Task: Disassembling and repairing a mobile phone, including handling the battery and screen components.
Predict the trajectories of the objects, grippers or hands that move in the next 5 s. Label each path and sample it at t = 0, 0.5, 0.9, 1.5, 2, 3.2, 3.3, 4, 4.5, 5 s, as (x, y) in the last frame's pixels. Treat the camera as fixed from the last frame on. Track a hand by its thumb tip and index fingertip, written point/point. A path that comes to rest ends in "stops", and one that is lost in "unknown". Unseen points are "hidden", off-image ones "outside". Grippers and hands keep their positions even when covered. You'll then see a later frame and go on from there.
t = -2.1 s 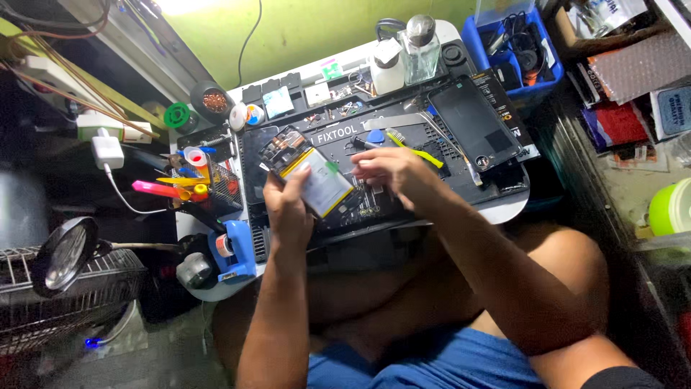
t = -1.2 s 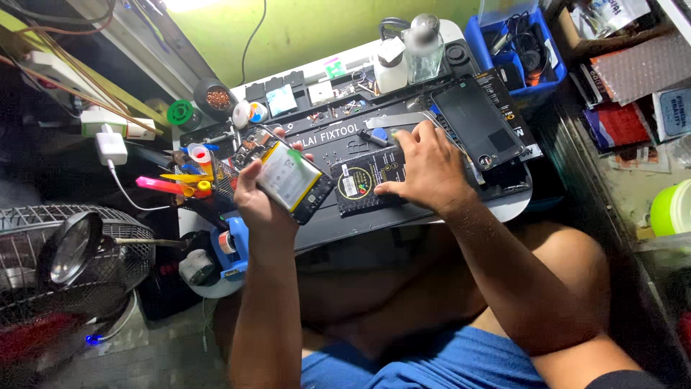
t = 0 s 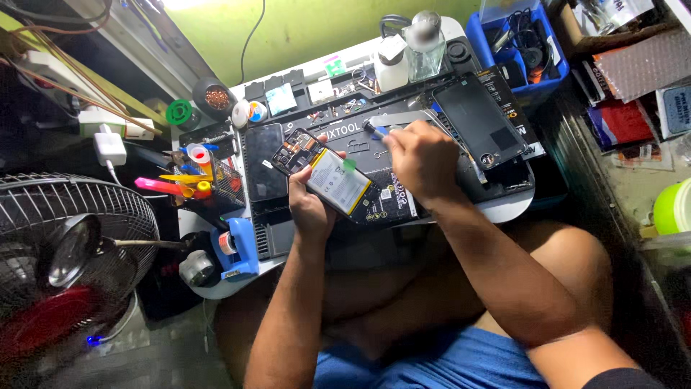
opened phone with exposed battery: (328, 176) (333, 172) (341, 181) (337, 189) (335, 189) (346, 195) (349, 196) (342, 192) (337, 191) (336, 187)
yellow-handled brush: (395, 131) (409, 126) (376, 159) (351, 197) (320, 215) (295, 215) (304, 197) (239, 195) (209, 140) (209, 126)
left hand: (311, 170)/(322, 136) (332, 149)/(335, 138) (349, 174)/(343, 149) (356, 194)/(328, 151) (358, 190)/(333, 150) (312, 186)/(324, 139) (315, 186)/(327, 136) (354, 183)/(318, 142) stops
right hand: (390, 139)/(390, 137) (409, 132)/(406, 115) (364, 154)/(357, 143) (358, 161)/(348, 151) (336, 182)/(326, 169) (332, 177)/(322, 169) (343, 163)/(331, 153) (335, 171)/(318, 162) (326, 170)/(317, 160) (327, 175)/(316, 162)

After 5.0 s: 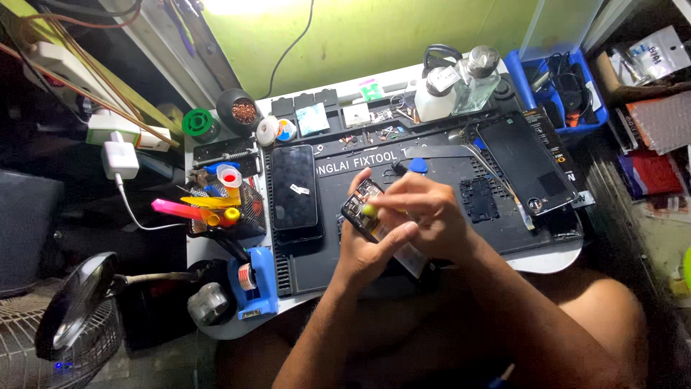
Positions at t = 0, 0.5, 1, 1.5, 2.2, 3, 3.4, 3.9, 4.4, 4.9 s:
opened phone with exposed battery: (384, 228) (387, 229) (393, 233) (393, 234) (397, 236) (397, 236) (396, 237) (398, 237) stops
yellow-handled brush: (388, 213) (396, 212) (403, 211) (406, 207) (406, 211) (408, 222) (406, 219) (408, 219) (410, 214) (411, 209)
right hand: (380, 217)/(370, 202) (381, 216)/(375, 205) (397, 215)/(382, 203) (392, 209)/(385, 197) (397, 212)/(382, 202) (393, 226)/(385, 213) (396, 223)/(383, 212) (394, 224)/(384, 215) (396, 218)/(385, 206) (394, 210)/(390, 199)

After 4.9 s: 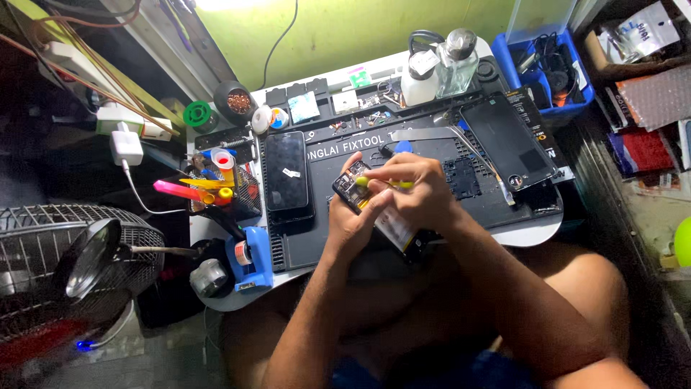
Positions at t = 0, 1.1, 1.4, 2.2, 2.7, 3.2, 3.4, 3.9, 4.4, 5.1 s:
left hand: (388, 199)/(356, 158) (389, 201)/(359, 159) (388, 198)/(358, 160) (389, 201)/(357, 159) (387, 200)/(356, 156) (390, 204)/(358, 160) (401, 208)/(362, 156) (403, 207)/(367, 158) (391, 200)/(360, 156) (387, 199)/(356, 157)
right hand: (371, 184)/(366, 175) (370, 184)/(365, 174) (378, 199)/(362, 189) (374, 184)/(366, 176) (373, 189)/(364, 179) (369, 192)/(364, 182) (370, 178)/(365, 168) (363, 185)/(359, 172) (360, 185)/(357, 177) (373, 190)/(367, 186)

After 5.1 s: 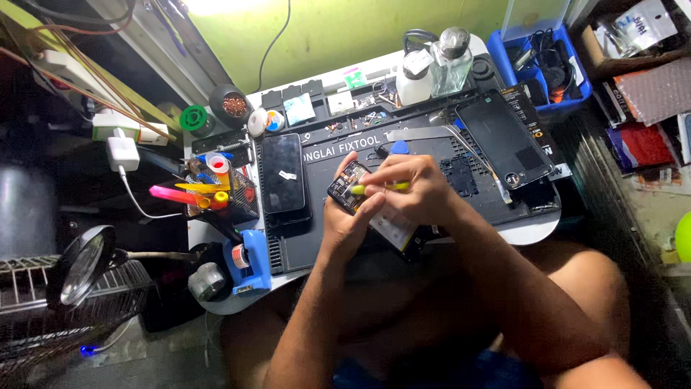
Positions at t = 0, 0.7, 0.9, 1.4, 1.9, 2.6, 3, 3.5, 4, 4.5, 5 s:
opened phone with exposed battery: (377, 210) (376, 206) (375, 206) (379, 212) (382, 216) (384, 217) (382, 222) (381, 207) (382, 205) (382, 204) (367, 190)
yellow-handled brush: (383, 188) (397, 157) (400, 158) (404, 165) (404, 163) (401, 167) (399, 173) (404, 173) (404, 164) (401, 166) (398, 184)
left hand: (382, 198)/(352, 157) (388, 205)/(342, 153) (369, 199)/(338, 157) (362, 189)/(355, 153) (374, 191)/(366, 162) (380, 190)/(364, 184) (381, 194)/(363, 191) (353, 179)/(354, 178) (357, 177)/(361, 175) (360, 186)/(355, 185) (344, 193)/(329, 157)
right hand: (368, 189)/(362, 186) (387, 154)/(384, 151) (396, 153)/(393, 147) (377, 182)/(378, 174) (382, 183)/(381, 186) (382, 188)/(389, 193) (382, 193)/(389, 197) (382, 196)/(385, 198) (383, 189)/(383, 190) (379, 191)/(381, 192) (378, 225)/(375, 178)

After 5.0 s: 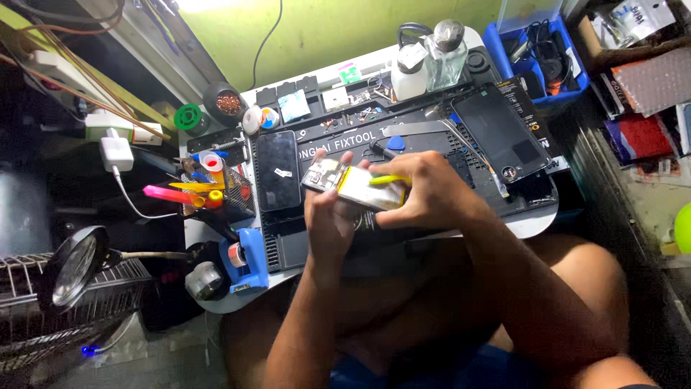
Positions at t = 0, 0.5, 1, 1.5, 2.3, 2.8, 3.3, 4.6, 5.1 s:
left hand: (338, 189)/(324, 153) (325, 185)/(329, 176) (343, 187)/(329, 179) stops
right hand: (373, 221)/(370, 174) (388, 204)/(376, 199) (371, 191)/(374, 197) (371, 199)/(382, 201) stops

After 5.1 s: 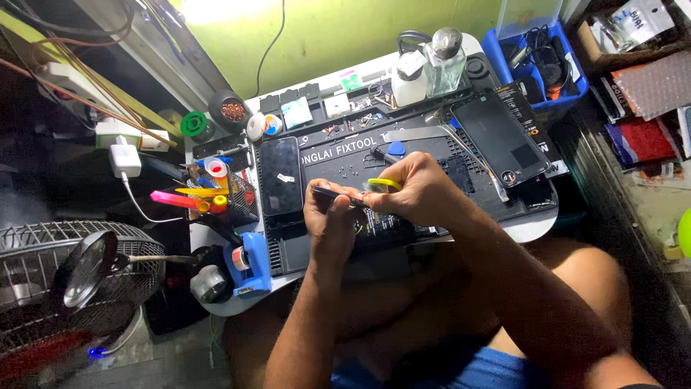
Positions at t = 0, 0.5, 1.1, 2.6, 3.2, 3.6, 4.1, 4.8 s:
opened phone with exposed battery: (362, 203) (361, 204) (361, 203) (361, 203) (361, 202) (369, 206) (368, 207) (363, 189)
yellow-handled brush: (388, 183) (387, 183) (388, 184) (387, 183) (393, 178) (415, 154) (422, 163) (433, 178)
left hand: (346, 195)/(330, 189) (347, 196)/(329, 189) (347, 195)/(329, 188) (347, 196)/(329, 190) (344, 193)/(328, 187) (339, 196)/(328, 173) (340, 205)/(327, 162) (328, 189)/(358, 178)
right hand: (367, 202)/(385, 211) (367, 202)/(387, 212) (367, 202)/(389, 211) (367, 202)/(385, 210) (363, 196)/(380, 212) (422, 165)/(415, 159) (377, 183)/(378, 165) (355, 227)/(368, 155)

